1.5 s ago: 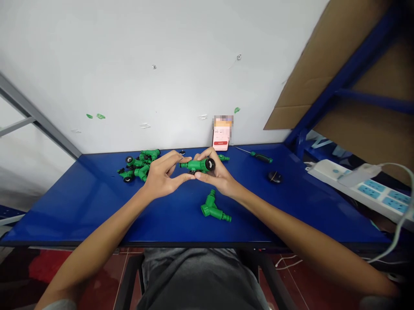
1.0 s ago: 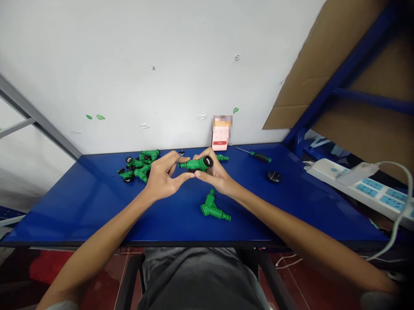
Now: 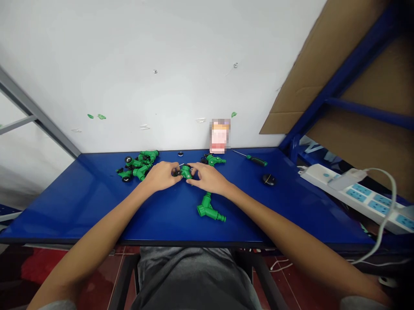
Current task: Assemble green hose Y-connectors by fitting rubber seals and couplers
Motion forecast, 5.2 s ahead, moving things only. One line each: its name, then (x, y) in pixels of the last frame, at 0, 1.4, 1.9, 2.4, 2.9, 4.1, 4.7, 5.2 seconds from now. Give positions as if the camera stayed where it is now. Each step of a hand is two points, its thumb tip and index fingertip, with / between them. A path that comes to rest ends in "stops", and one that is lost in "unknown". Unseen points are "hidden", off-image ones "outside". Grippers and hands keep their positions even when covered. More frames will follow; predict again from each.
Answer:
left hand: (180, 176)/(177, 176) (174, 169)/(174, 167) (174, 167)/(173, 166) (174, 167)/(174, 166) (176, 161)/(174, 161) (184, 167)/(180, 168) (185, 178)/(184, 171) (181, 178)/(183, 167)
right hand: (188, 181)/(185, 167) (201, 160)/(200, 155) (211, 138)/(226, 130) (217, 132)/(225, 131) (218, 133)/(222, 128) (195, 172)/(194, 173) (200, 167)/(199, 167) (208, 163)/(205, 165)

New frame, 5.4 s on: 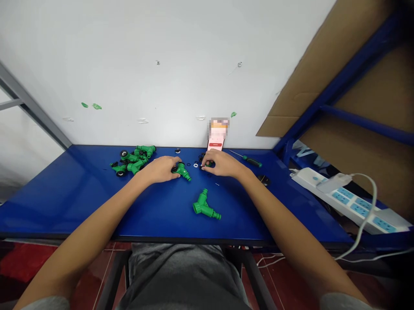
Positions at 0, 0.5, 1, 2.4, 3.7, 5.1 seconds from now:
green hose Y-connector with black coupler: (182, 171) (184, 177) (190, 182) (190, 182) (194, 161) (192, 166)
left hand: (178, 176)/(182, 164) (184, 177)/(183, 167) (200, 174)/(203, 175) (192, 172)/(196, 167) (188, 159)/(184, 153) (189, 162)/(183, 161)
right hand: (204, 168)/(203, 168) (202, 166)/(200, 165) (203, 163)/(200, 160) (190, 171)/(194, 160) (197, 153)/(197, 151) (192, 158)/(192, 156)

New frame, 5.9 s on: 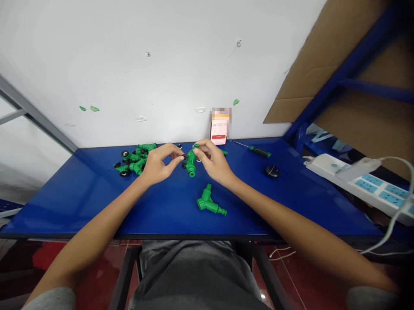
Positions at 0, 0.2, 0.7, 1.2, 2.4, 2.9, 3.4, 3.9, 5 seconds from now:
green hose Y-connector with black coupler: (191, 161) (191, 161) (191, 163) (191, 163) (192, 163) (198, 156) (219, 145) (225, 147) (223, 149)
left hand: (186, 157)/(181, 156) (186, 155)/(181, 155) (188, 154)/(183, 157) (190, 157)/(182, 158) (189, 157)/(183, 160) (181, 147)/(182, 154) (205, 174)/(210, 172) (211, 171)/(210, 173) (199, 173)/(202, 176)
right hand: (192, 151)/(194, 150) (193, 150)/(194, 149) (191, 157)/(188, 154) (191, 159)/(187, 156) (192, 157)/(187, 156) (199, 142)/(200, 142) (216, 128)/(214, 132) (214, 137)/(210, 131) (218, 131)/(210, 135)

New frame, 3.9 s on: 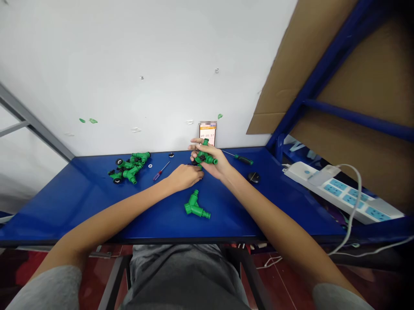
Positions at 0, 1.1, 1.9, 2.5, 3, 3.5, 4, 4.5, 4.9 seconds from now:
green hose Y-connector with black coupler: (205, 156) (204, 158) (197, 156) (185, 163) (185, 167) (184, 166) (186, 165) stops
left hand: (199, 177)/(198, 179) (188, 180)/(191, 182) (172, 176)/(173, 175) (176, 164)/(175, 163) (179, 165)/(178, 165) stops
right hand: (196, 147)/(194, 142) (200, 142)/(194, 145) (193, 143)/(195, 149) (183, 155)/(182, 155) (179, 157)/(178, 159) (179, 157)/(175, 157) stops

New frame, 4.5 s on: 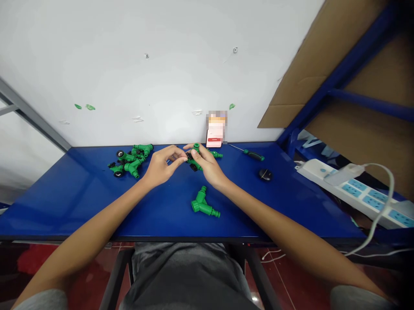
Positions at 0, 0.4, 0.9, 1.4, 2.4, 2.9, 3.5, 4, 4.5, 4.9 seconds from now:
green hose Y-connector with black coupler: (195, 158) (196, 156) (197, 158) (196, 157) (193, 165) stops

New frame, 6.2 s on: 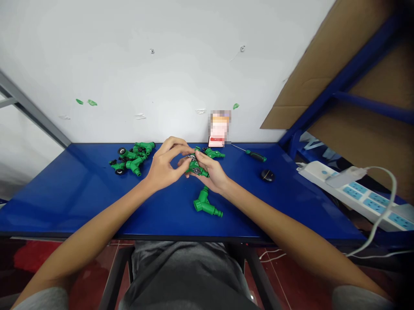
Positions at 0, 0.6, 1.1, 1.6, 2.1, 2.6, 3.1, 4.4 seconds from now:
green hose Y-connector with black coupler: (197, 167) (197, 167) (198, 160) (206, 154) (205, 155) stops
small red-handled screwdriver: hidden hidden hidden (170, 160) (176, 143) (177, 145) (179, 145) (179, 149)
left hand: (188, 157)/(194, 155) (188, 158)/(194, 158) (174, 152)/(179, 152) (165, 162)/(166, 162) (175, 142)/(176, 142) (178, 145)/(179, 146) (179, 146)/(180, 147) (178, 150)/(184, 145)
right hand: (192, 150)/(186, 156) (192, 150)/(186, 157) (198, 145)/(190, 150) (206, 138)/(199, 144) (205, 140)/(199, 146) (204, 140)/(199, 146) (203, 141)/(198, 146) (201, 142)/(195, 148)

